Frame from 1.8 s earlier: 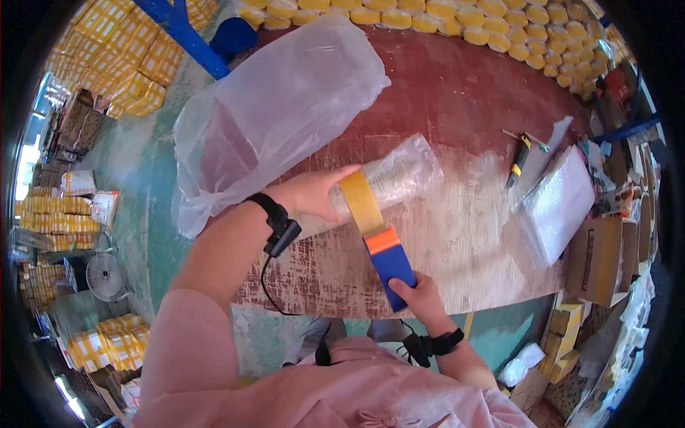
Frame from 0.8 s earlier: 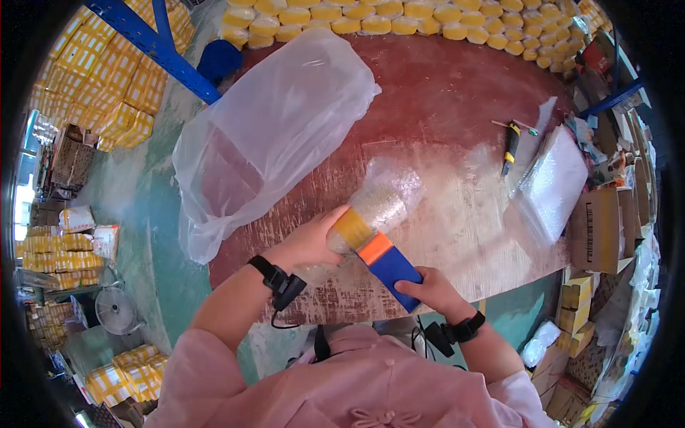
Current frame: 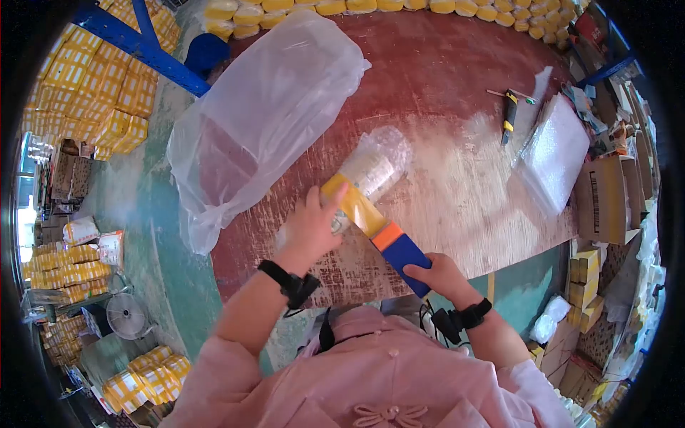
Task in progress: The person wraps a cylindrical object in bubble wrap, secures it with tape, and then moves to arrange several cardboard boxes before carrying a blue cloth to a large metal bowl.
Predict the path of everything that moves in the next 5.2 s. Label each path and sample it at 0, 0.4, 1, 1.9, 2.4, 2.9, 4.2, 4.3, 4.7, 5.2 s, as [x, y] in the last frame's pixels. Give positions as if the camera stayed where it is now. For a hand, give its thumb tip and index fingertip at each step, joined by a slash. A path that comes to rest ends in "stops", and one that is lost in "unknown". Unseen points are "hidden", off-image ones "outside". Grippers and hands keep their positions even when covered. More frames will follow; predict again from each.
bubble-wrapped cylindrical package: [348, 194] [330, 195] [332, 186] [339, 208] [339, 204] [340, 206] [331, 190] [332, 194] [338, 220] [335, 216]
orange and blue tape dispenser: [402, 257] [381, 233] [371, 234] [397, 252] [417, 267] [413, 270] [376, 242] [390, 245] [460, 215] [463, 206]
left hand: [333, 233]/[337, 183] [317, 225]/[311, 175] [328, 230]/[326, 180] [329, 236]/[328, 197] [339, 236]/[308, 189] [334, 235]/[308, 195] [333, 215]/[316, 162] [337, 224]/[323, 169] [350, 242]/[366, 196] [396, 200]/[387, 190]
right hand: [406, 269]/[415, 271] [389, 245]/[398, 248] [380, 247]/[387, 244] [404, 263]/[414, 259] [428, 283]/[434, 277] [422, 282]/[428, 280] [373, 247]/[392, 253] [389, 257]/[407, 260] [453, 241]/[472, 241] [435, 240]/[436, 239]

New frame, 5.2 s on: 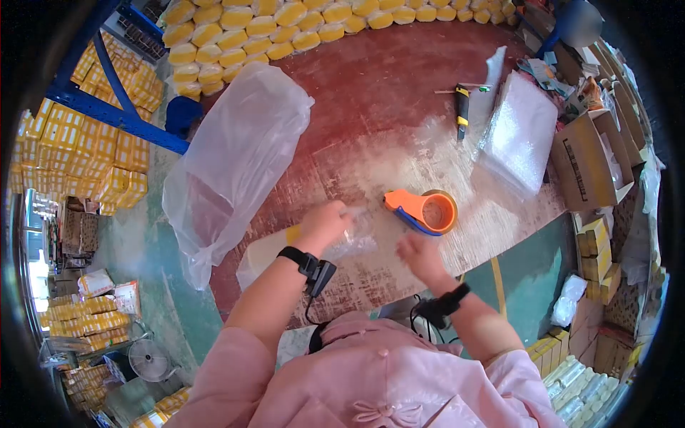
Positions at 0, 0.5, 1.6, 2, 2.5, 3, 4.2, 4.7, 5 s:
bubble-wrapped cylindrical package: [300, 242] [290, 250] [278, 267] [287, 295] [283, 291] [285, 304] [297, 303] [300, 281] [308, 286]
left hand: [351, 219]/[345, 211] [262, 213]/[270, 214] [271, 291]/[241, 226] [278, 301]/[272, 281] [267, 308]/[262, 267] [259, 291]/[270, 292] [287, 316]/[285, 296] [311, 308]/[290, 267] [332, 305]/[296, 272]
right hand: [393, 249]/[399, 247] [328, 234]/[324, 231] [306, 260]/[312, 235] [309, 311]/[305, 287] [305, 310]/[301, 274] [305, 310]/[289, 305] [281, 280]/[276, 254] [412, 230]/[424, 212] [416, 233]/[428, 212]

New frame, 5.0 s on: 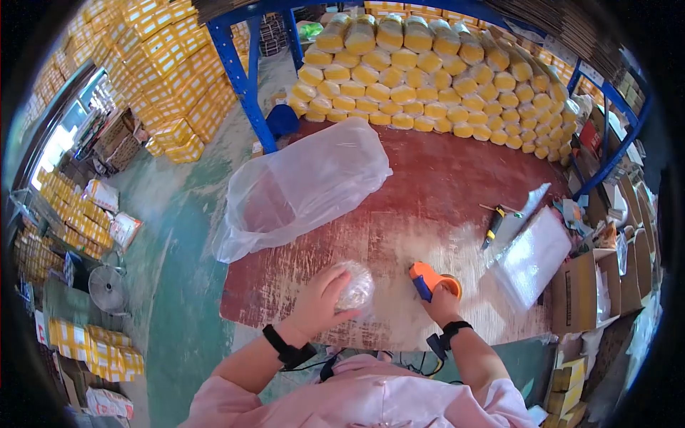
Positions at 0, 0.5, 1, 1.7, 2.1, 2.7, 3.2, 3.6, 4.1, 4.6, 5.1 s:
bubble-wrapped cylindrical package: [349, 289] [338, 293] [316, 285] [313, 284] [315, 283] [323, 281] [349, 285] [357, 289] [352, 294] [357, 300] [332, 293]
orange and blue tape dispenser: [433, 282] [421, 279] [368, 281] [340, 276] [336, 274] [358, 312] [370, 352] [380, 359] [356, 363] [358, 352] [360, 346]
left hand: [357, 311]/[347, 275] [342, 320]/[341, 284] [330, 319]/[330, 285] [332, 314]/[326, 279] [331, 311]/[329, 278] [337, 309]/[338, 281] [352, 304]/[346, 277] [358, 308]/[352, 277] [337, 310]/[352, 284] [335, 314]/[357, 286] [300, 297]/[306, 261]
right hand: [424, 302]/[439, 290] [441, 295]/[434, 280] [384, 253]/[387, 273] [355, 249]/[353, 262] [354, 242]/[353, 257] [379, 303]/[379, 312] [389, 358]/[382, 354] [401, 373]/[390, 363] [352, 382]/[352, 376] [358, 366]/[361, 364] [362, 364]/[374, 359]

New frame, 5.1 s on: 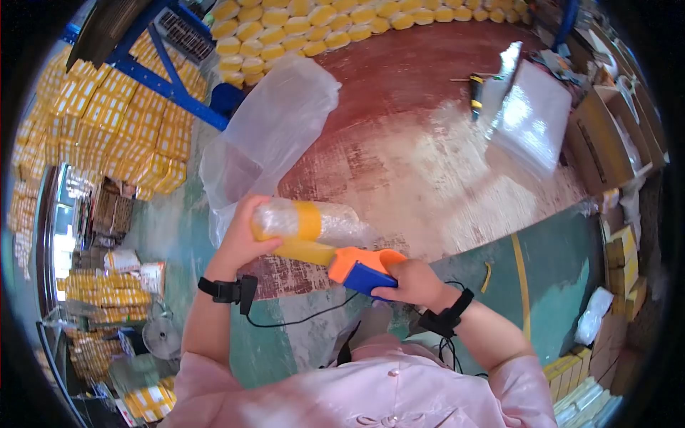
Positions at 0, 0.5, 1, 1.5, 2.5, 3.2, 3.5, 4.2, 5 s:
bubble-wrapped cylindrical package: [308, 221] [296, 237] [296, 233] [311, 239] [294, 224] [319, 213] [329, 223] [320, 234] [318, 245]
orange and blue tape dispenser: [367, 271] [363, 233] [364, 213] [352, 161] [331, 214] [356, 173] [355, 139] [368, 158] [347, 174]
left hand: [277, 240]/[265, 200] [265, 262]/[254, 238] [312, 244]/[297, 202] [316, 245]/[308, 215] [318, 249]/[274, 231] [324, 240]/[297, 212] [317, 256]/[308, 214] [359, 222]/[358, 205] [360, 231]/[359, 221]
right hand: [375, 291]/[391, 281] [375, 250]/[383, 227] [382, 227]/[383, 205] [366, 156]/[352, 148] [352, 211]/[341, 201] [375, 174]/[371, 162] [372, 137]/[359, 130] [385, 154]/[379, 145] [362, 175]/[356, 160]

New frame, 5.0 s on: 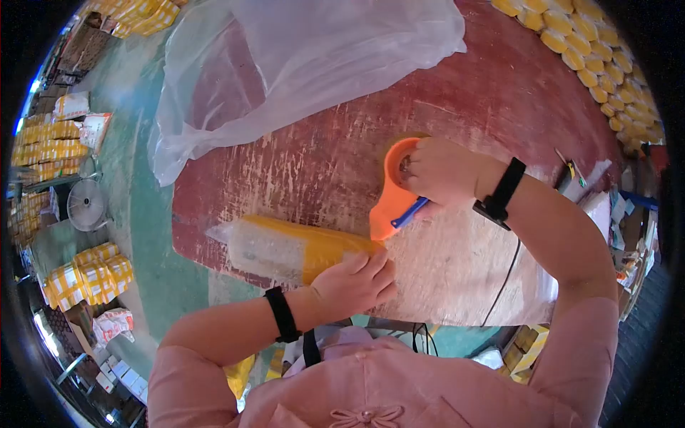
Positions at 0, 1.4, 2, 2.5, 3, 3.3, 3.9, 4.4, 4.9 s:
bubble-wrapped cylindrical package: [303, 255] [304, 272] [304, 273] [332, 311] [482, 340] [573, 326] hidden hidden hidden
orange and blue tape dispenser: [400, 190] [480, 219] [484, 226] stops
left hand: [375, 290]/[381, 278] [228, 249]/[213, 212] [242, 236]/[251, 214] [255, 243]/[279, 213] [386, 179]/[445, 127] outside/[571, 299] [416, 230]/[397, 204] [417, 225]/[400, 198] [412, 219]/[392, 194]
right hand: [422, 217]/[426, 185] [467, 243]/[489, 228] [361, 312]/[342, 273] [388, 380]/[381, 296] [501, 387]/[496, 302] [547, 403]/[546, 358] unknown

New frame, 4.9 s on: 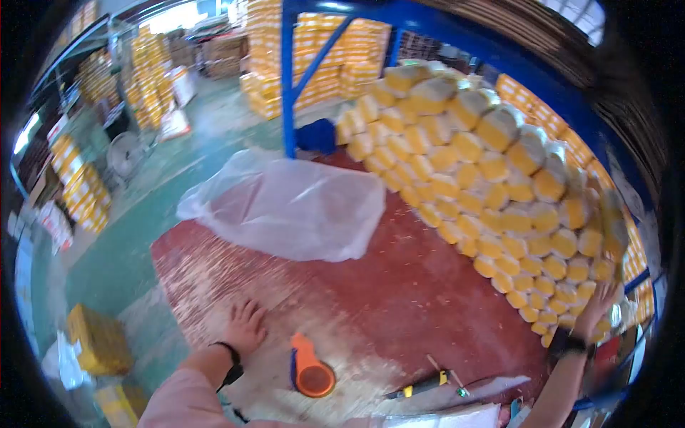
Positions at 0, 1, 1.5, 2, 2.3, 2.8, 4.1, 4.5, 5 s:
large translucent plastic bag: [289, 209] [277, 212] [159, 197] outside hidden outside hidden hidden hidden
left hand: [265, 330]/[262, 309] [219, 230]/[224, 218] [109, 268]/[121, 258] unknown
right hand: [598, 285]/[608, 278] outside outside outside unknown

